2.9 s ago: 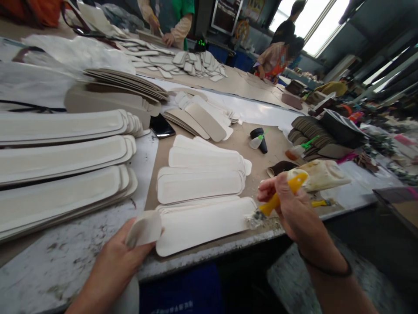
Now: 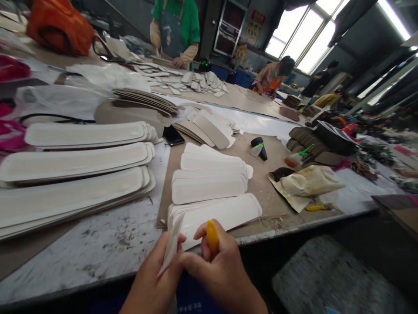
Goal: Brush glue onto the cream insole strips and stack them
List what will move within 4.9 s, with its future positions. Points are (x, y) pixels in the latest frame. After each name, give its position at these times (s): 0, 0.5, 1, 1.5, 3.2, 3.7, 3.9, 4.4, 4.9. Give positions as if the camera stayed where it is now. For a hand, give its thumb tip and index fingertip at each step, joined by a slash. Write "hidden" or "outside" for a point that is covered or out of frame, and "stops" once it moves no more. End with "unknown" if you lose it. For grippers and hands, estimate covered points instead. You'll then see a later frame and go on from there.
yellow-handled glue brush: (212, 239) (217, 244) (248, 242) (205, 221) (255, 208) (250, 207) (255, 208) (275, 221) (269, 205)
bundle of thin translucent liner strips: (170, 253) (169, 261) (168, 285) (158, 251) (159, 233) (158, 239) (157, 242) (154, 250) (150, 222)
cream insole strip: (221, 217) (221, 217) (221, 217) (221, 217) (221, 217) (221, 217) (221, 217) (219, 223) (212, 201)
thin translucent liner strip: hidden (198, 234) (216, 260) (227, 240) (210, 228) (206, 229) (206, 229) (218, 225) (211, 203)
left hand: (187, 248)/(187, 239) (193, 251)/(188, 250) (192, 281)/(182, 290) (182, 230)/(173, 235) (179, 233)/(164, 253) unknown
right hand: (180, 258)/(196, 244) (202, 230)/(202, 240) (238, 221)/(238, 230) (198, 230)/(204, 233) (249, 210)/(254, 214) (246, 209)/(251, 212) (250, 209)/(256, 211) (255, 208)/(264, 220) (254, 185)/(260, 198)

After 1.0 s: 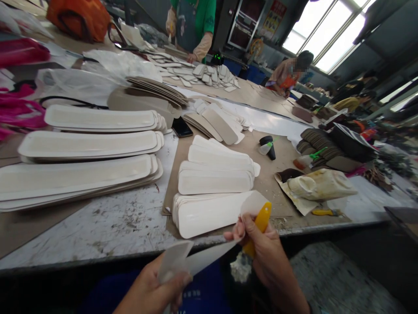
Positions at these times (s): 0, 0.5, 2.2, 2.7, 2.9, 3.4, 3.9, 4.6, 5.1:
yellow-handled glue brush: (253, 237) (209, 213) (260, 206) (255, 204) (260, 206) (281, 220) (276, 203) (261, 204) (227, 212)
bundle of thin translucent liner strips: (171, 269) (163, 236) (164, 220) (163, 225) (162, 227) (160, 234) (158, 207) (168, 218) (171, 217)
cream insole strip: (219, 215) (219, 215) (219, 215) (219, 215) (219, 215) (223, 216) (218, 194) (217, 184) (217, 184)
thin translucent liner strip: (219, 250) (230, 233) (212, 221) (208, 222) (208, 222) (222, 218) (217, 196) (217, 184) (217, 184)
left hand: (195, 267)/(184, 275) (187, 219)/(178, 223) (183, 222)/(168, 239) unknown
right hand: (244, 215)/(243, 224) (203, 221)/(208, 224) (253, 207)/(258, 212) (250, 206)/(255, 210) (255, 206)/(260, 209) (261, 205)/(269, 218) (263, 182)/(267, 196) (265, 187)/(247, 201) (220, 206)/(223, 209)

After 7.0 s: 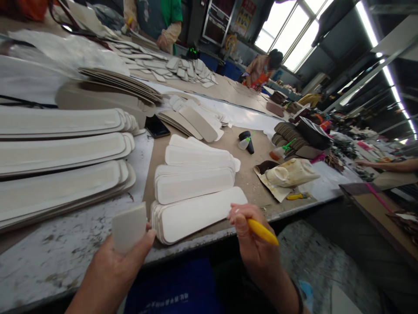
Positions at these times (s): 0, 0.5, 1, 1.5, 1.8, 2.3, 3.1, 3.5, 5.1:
yellow-handled glue brush: (256, 228) (198, 233) (202, 236) (237, 236) (231, 212) (188, 204) (182, 208) (180, 207) (241, 193)
bundle of thin translucent liner strips: (155, 239) (165, 249) (161, 263) (176, 281) (152, 278) (160, 279) (165, 270) (160, 266) hidden
thin translucent liner strip: hidden hidden (180, 227) (207, 242) (216, 234) (211, 231) (205, 232) (198, 230) (185, 228)
right hand: (237, 218)/(232, 223) (168, 244)/(182, 245) (178, 238)/(185, 243) (226, 214)/(229, 223) (215, 220)/(223, 227) (184, 214)/(188, 216) (181, 215)/(184, 214) (181, 215)/(184, 213) (237, 195)/(242, 198)

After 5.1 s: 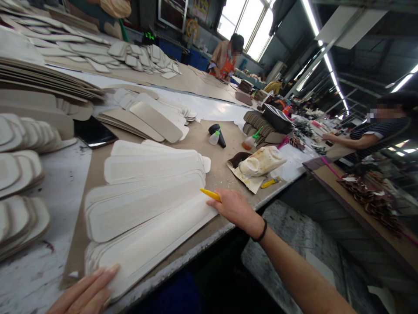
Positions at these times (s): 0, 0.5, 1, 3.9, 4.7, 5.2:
yellow-handled glue brush: (214, 196) (219, 193) (229, 194) hidden (293, 167) (268, 163)
cream insole strip: (163, 242) (163, 242) (171, 233) (122, 185) stops
thin translucent liner strip: (163, 242) (166, 239) (171, 234) (122, 185) stops
right hand: (209, 201)/(215, 202) (214, 197)/(217, 196) (219, 193)/(221, 199) unknown

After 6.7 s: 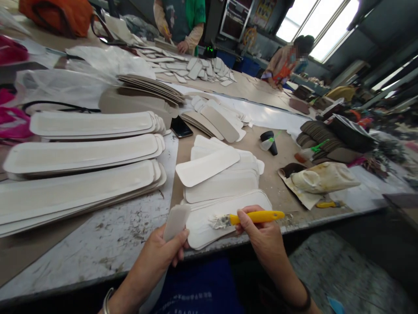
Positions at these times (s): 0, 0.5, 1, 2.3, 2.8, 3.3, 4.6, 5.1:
yellow-handled glue brush: (247, 218) (298, 213) (259, 240) (242, 216) (209, 214) (265, 208) (281, 200) (273, 212)
bundle of thin translucent liner strips: (171, 237) (170, 235) (168, 232) (195, 289) (194, 272) (194, 271) (202, 270) (174, 244)
thin translucent liner strip: hidden hidden hidden (250, 242) (221, 230) (228, 220) stops
right hand: (237, 210)/(239, 215) (289, 204)/(286, 207) (249, 234)/(242, 241) (230, 222)/(241, 230) (207, 221)/(214, 224) (258, 211)/(261, 214) (273, 197)/(273, 204) (271, 210)/(265, 203)

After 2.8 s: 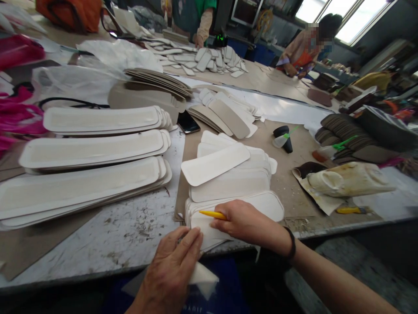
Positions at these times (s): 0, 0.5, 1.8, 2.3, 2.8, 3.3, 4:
yellow-handled glue brush: (216, 215) (279, 213) (298, 205) (288, 217) (305, 231) (304, 233) (315, 184)
bundle of thin translucent liner strips: (199, 277) (199, 275) (207, 276) (179, 245) (173, 247) (166, 249) (166, 222)
cream insole strip: (236, 218) (236, 218) (236, 218) (237, 222) (230, 222) (232, 225) (239, 183)
thin translucent liner strip: (229, 234) (237, 224) (239, 222) (238, 224) (230, 223) (233, 226) (241, 183)
left hand: (189, 252)/(204, 236) (178, 256)/(206, 237) (196, 259)/(212, 240) (200, 235)/(190, 237) unknown
right hand: (214, 223)/(221, 227) (271, 216)/(274, 219) (288, 201)/(288, 208) (285, 215)/(278, 207) (287, 212)/(281, 209) (285, 215)/(280, 219) (293, 175)/(294, 184)

